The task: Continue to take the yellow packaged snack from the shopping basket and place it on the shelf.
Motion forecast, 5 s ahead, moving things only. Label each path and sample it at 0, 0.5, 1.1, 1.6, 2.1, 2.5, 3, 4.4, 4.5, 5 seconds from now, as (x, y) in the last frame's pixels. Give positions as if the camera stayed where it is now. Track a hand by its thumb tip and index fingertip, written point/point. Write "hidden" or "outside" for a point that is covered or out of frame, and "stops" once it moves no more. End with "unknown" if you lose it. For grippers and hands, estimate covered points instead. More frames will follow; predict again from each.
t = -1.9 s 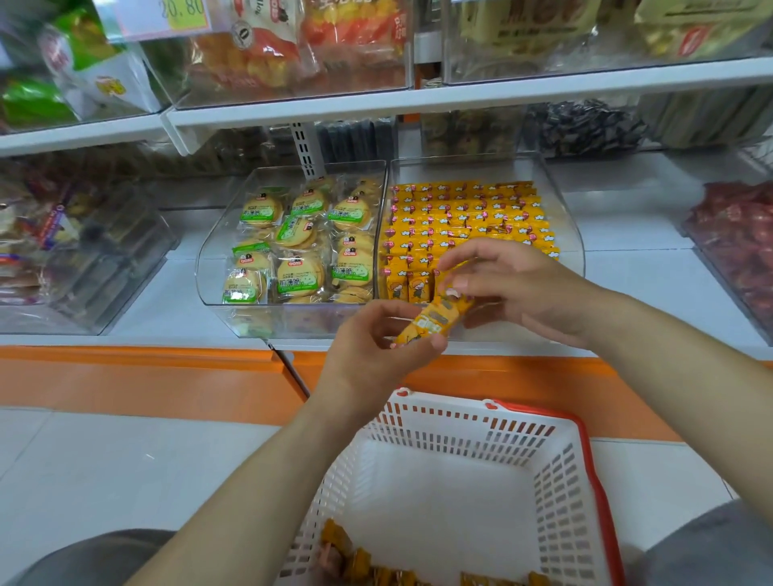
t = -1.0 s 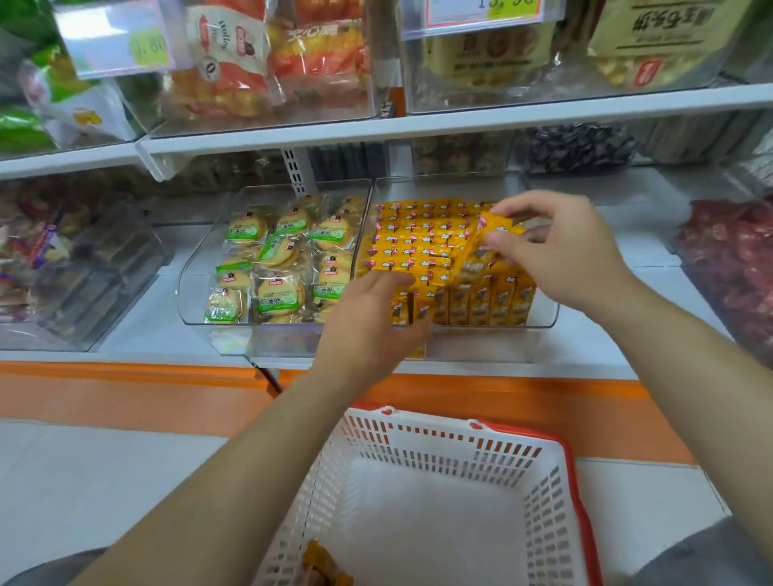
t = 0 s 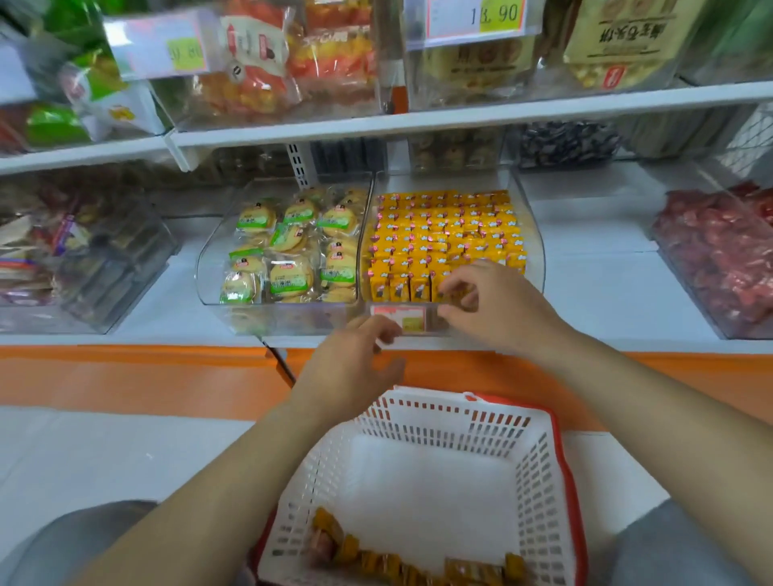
yellow snack packet: hidden hidden hidden outside outside outside (463, 434) (435, 336) stops
yellow snack packet: hidden hidden hidden hidden hidden hidden (446, 414) (408, 334) (407, 334) (400, 337)
yellow snack packet: hidden hidden (411, 550) (420, 534) (407, 516) (405, 480) (402, 412) (381, 332) (380, 334) (383, 348)
yellow snack packet: hidden hidden (393, 549) (408, 536) (392, 527) (389, 491) (377, 433) (361, 373) (361, 375) (370, 381)
left hand: (404, 357)/(400, 332) (390, 515)/(382, 496) (404, 559)/(393, 549) (416, 555)/(410, 526) (406, 530)/(397, 500) (405, 491)/(392, 460) (401, 427)/(391, 389) (401, 332)/(378, 293) (404, 332)/(378, 298) (415, 316)/(384, 303)
right hand: (437, 308)/(438, 295) (426, 499)/(430, 487) outside/(427, 557) (429, 570)/(444, 558) (420, 579)/(427, 581) outside/(430, 559) (449, 418)/(437, 406) (444, 321)/(428, 308) (444, 323)/(428, 308) (431, 319)/(426, 301)

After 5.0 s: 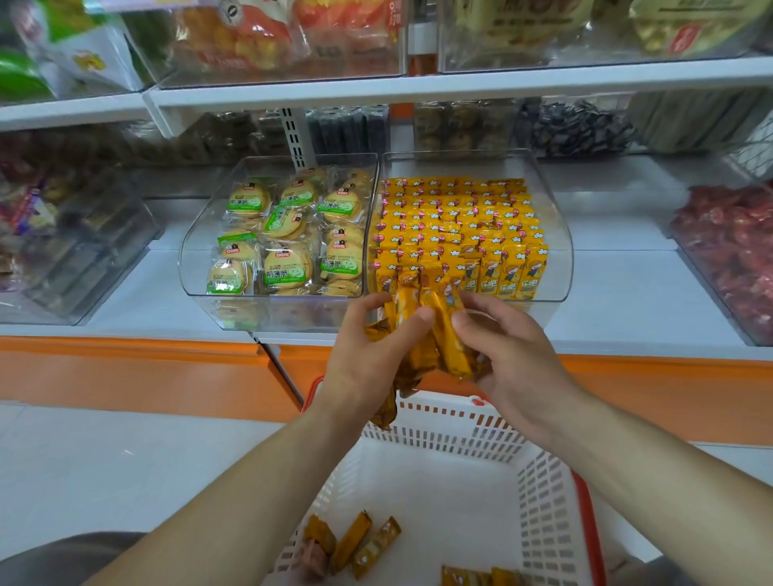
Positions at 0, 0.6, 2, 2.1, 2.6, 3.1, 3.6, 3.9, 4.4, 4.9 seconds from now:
yellow snack packet: (451, 332) (507, 257) hidden hidden hidden hidden hidden hidden hidden hidden
yellow snack packet: (417, 332) (400, 308) (436, 315) (434, 307) (508, 238) (498, 275) (496, 279) hidden hidden hidden
yellow snack packet: (397, 344) (372, 303) (409, 315) (406, 313) (413, 310) (418, 319) (422, 319) (456, 333) (473, 303) (529, 276)
yellow snack packet: (382, 381) (370, 374) hidden hidden (384, 340) (389, 347) (393, 348) (424, 351) (405, 353) (411, 340)
left hand: (437, 309)/(397, 293) (427, 295)/(393, 264) (473, 324)/(433, 272) (469, 320)/(433, 271) (422, 291)/(413, 256) (426, 307)/(417, 268) (434, 309)/(413, 263) (474, 328)/(450, 278) (453, 308)/(438, 286) (430, 307)/(429, 277)
right hand: (452, 312)/(445, 292) (502, 261)/(522, 213) (423, 282)/(436, 272) (434, 284)/(438, 271) (527, 222)/(528, 198) (499, 273)/(497, 249) (500, 257)/(497, 242) (444, 288)/(448, 286) (480, 271)/(482, 267) (511, 274)/(503, 228)

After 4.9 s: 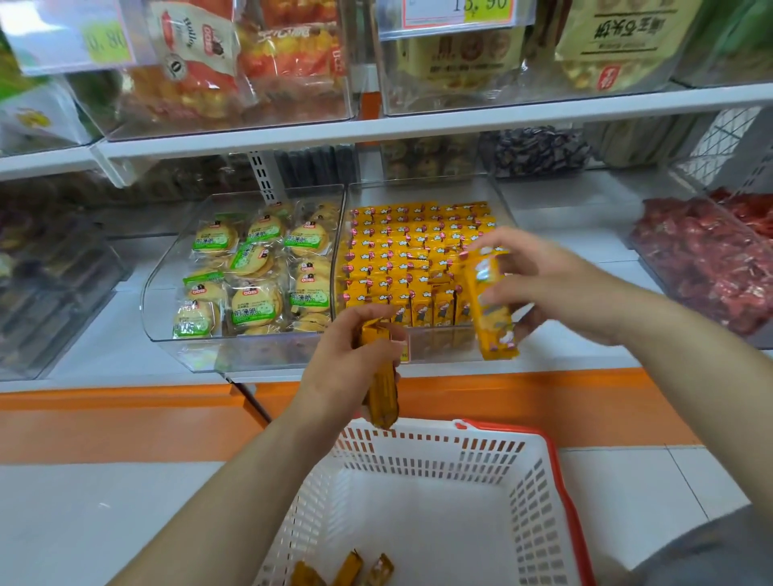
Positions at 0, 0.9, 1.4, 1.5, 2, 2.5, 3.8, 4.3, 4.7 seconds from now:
yellow snack packet: (380, 375) (385, 368) (399, 367) (408, 362) (403, 324) (448, 320) (501, 302) hidden hidden
left hand: (398, 339)/(395, 308) (405, 342)/(384, 309) (429, 351)/(400, 322) (445, 357)/(411, 323) (416, 332)/(386, 300) (448, 325)/(438, 287) (483, 300)/(477, 283) (506, 322)/(503, 243) (504, 322)/(501, 245)
right hand: (472, 303)/(461, 258) (483, 301)/(486, 275) (465, 294)/(468, 287) (434, 303)/(430, 304) (436, 325)/(440, 325) (448, 299)/(439, 265) (495, 295)/(492, 288) (500, 339)/(506, 246) (494, 330)/(505, 259)

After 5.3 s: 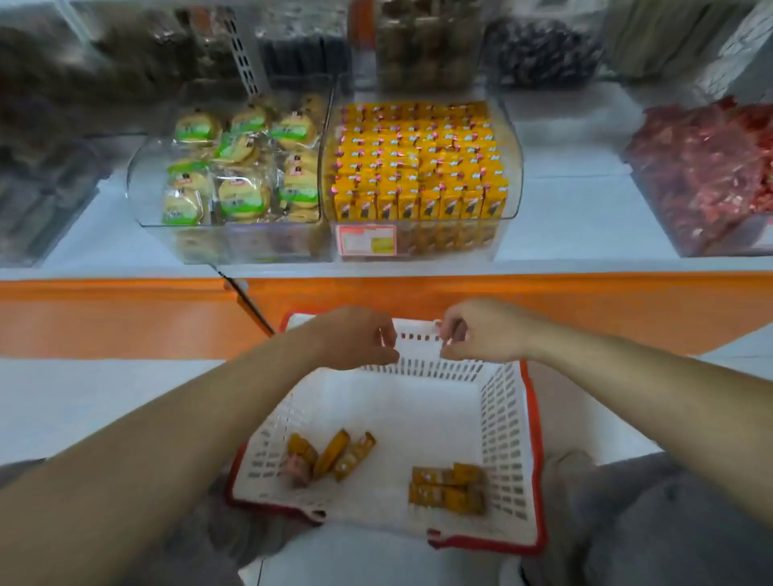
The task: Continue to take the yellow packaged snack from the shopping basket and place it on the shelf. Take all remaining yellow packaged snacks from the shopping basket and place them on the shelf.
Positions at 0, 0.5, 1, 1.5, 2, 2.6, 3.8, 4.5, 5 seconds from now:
yellow snack packet: (432, 476) (422, 487) (415, 495) (405, 395) (412, 303) (482, 182) (477, 227) (485, 214) hidden
yellow snack packet: (354, 455) (352, 464) (369, 465) (377, 391) (365, 307) (358, 267) (372, 276) (402, 277) (430, 221)
yellow snack packet: (429, 495) (429, 495) (409, 503) (391, 404) (389, 310) hidden hidden hidden (370, 270)
yellow snack packet: (331, 453) (334, 472) (337, 490) (361, 417) (331, 337) (329, 290) (343, 295) (370, 284) (341, 280)
left hand: (395, 354)/(391, 345) (358, 459)/(340, 432) (369, 479)/(366, 450) (387, 391)/(382, 388) (384, 296)/(370, 270) (389, 253)/(360, 223) (400, 267)/(373, 236) (440, 279)/(398, 237) (386, 230)/(358, 220)
right hand: (438, 354)/(442, 341) (415, 490)/(426, 468) (416, 520)/(424, 497) (386, 393)/(387, 397) (387, 303)/(383, 298) (483, 147)/(494, 149) (490, 210)/(486, 224) (395, 244)/(395, 239) (443, 213)/(450, 210)

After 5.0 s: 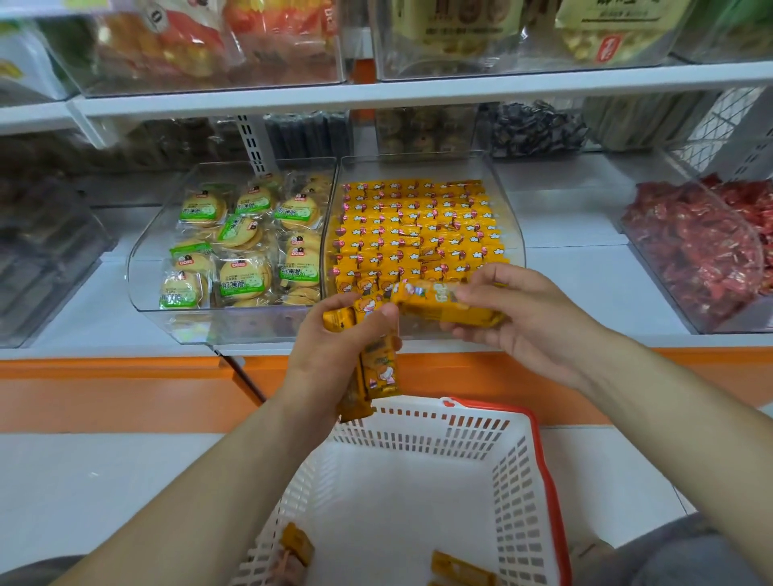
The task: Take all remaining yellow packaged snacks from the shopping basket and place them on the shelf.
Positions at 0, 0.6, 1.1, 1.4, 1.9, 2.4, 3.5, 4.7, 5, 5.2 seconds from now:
yellow snack packet: (444, 304) (481, 257) (475, 294) (476, 293) hidden hidden hidden hidden hidden hidden
yellow snack packet: (379, 353) (387, 356) (391, 361) (397, 356) (416, 356) (470, 266) (432, 291) hidden hidden hidden
yellow snack packet: (348, 366) (356, 368) (360, 372) (368, 371) (381, 372) (373, 359) (380, 342) (395, 334) (407, 289) (434, 262)
left hand: (397, 312)/(366, 292) (400, 331)/(373, 300) (406, 335)/(380, 305) (398, 341)/(378, 302) (416, 344)/(397, 303) (405, 331)/(392, 304) (404, 330)/(387, 296) (396, 307)/(372, 288) (414, 293)/(396, 266) (384, 304)/(374, 278)
right hand: (457, 294)/(464, 288) (484, 250)/(492, 220) (477, 279)/(465, 273) (468, 282)/(465, 267) (410, 320)/(403, 304) (473, 259)/(476, 232) (427, 294)/(418, 269) (409, 310)/(407, 306) (417, 266)/(408, 245) (441, 246)/(435, 223)

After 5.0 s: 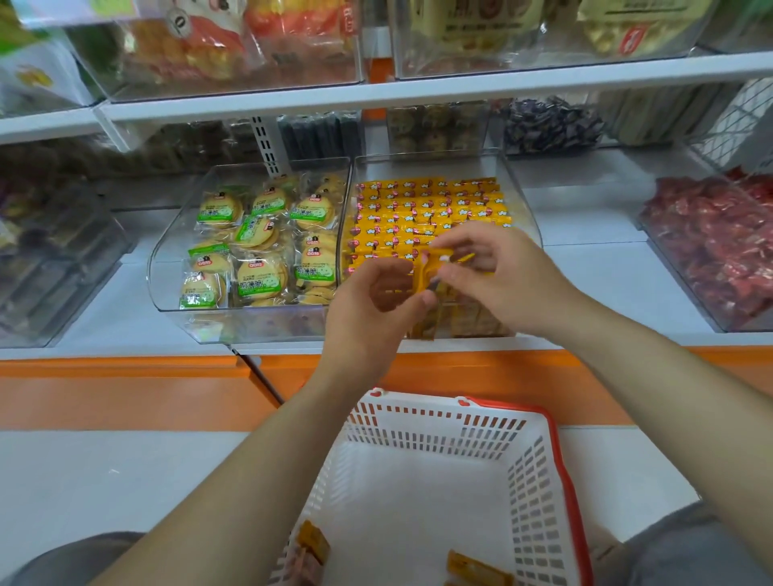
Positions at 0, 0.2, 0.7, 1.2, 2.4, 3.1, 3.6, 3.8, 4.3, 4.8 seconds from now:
yellow snack packet: (425, 288) (452, 260) (445, 303) hidden hidden hidden hidden hidden hidden hidden
pair of yellow snack packets: (479, 570) (479, 570) (479, 570) (479, 570) outside (437, 567) (414, 469) (429, 454) (447, 420) (429, 389)
yellow and pink snack packets: (308, 552) (308, 552) (308, 552) (308, 552) (343, 582) (378, 566) (370, 460) (361, 447) (385, 412) (376, 394)
left hand: (432, 292)/(414, 265) (401, 303)/(390, 277) (395, 309)/(394, 290) (386, 440)/(384, 423) (339, 583)/(348, 560) (381, 580)/(377, 554) (382, 455)/(377, 448) (374, 436)/(379, 422) (395, 411)/(399, 404) (437, 387)/(415, 363)
right hand: (436, 264)/(426, 243) (459, 244)/(453, 222) (441, 290)/(436, 283) (428, 441)/(427, 429) outside (406, 548)/(424, 556) (396, 440)/(401, 439) (406, 418)/(402, 402) (428, 372)/(416, 356) (414, 345)/(405, 329)

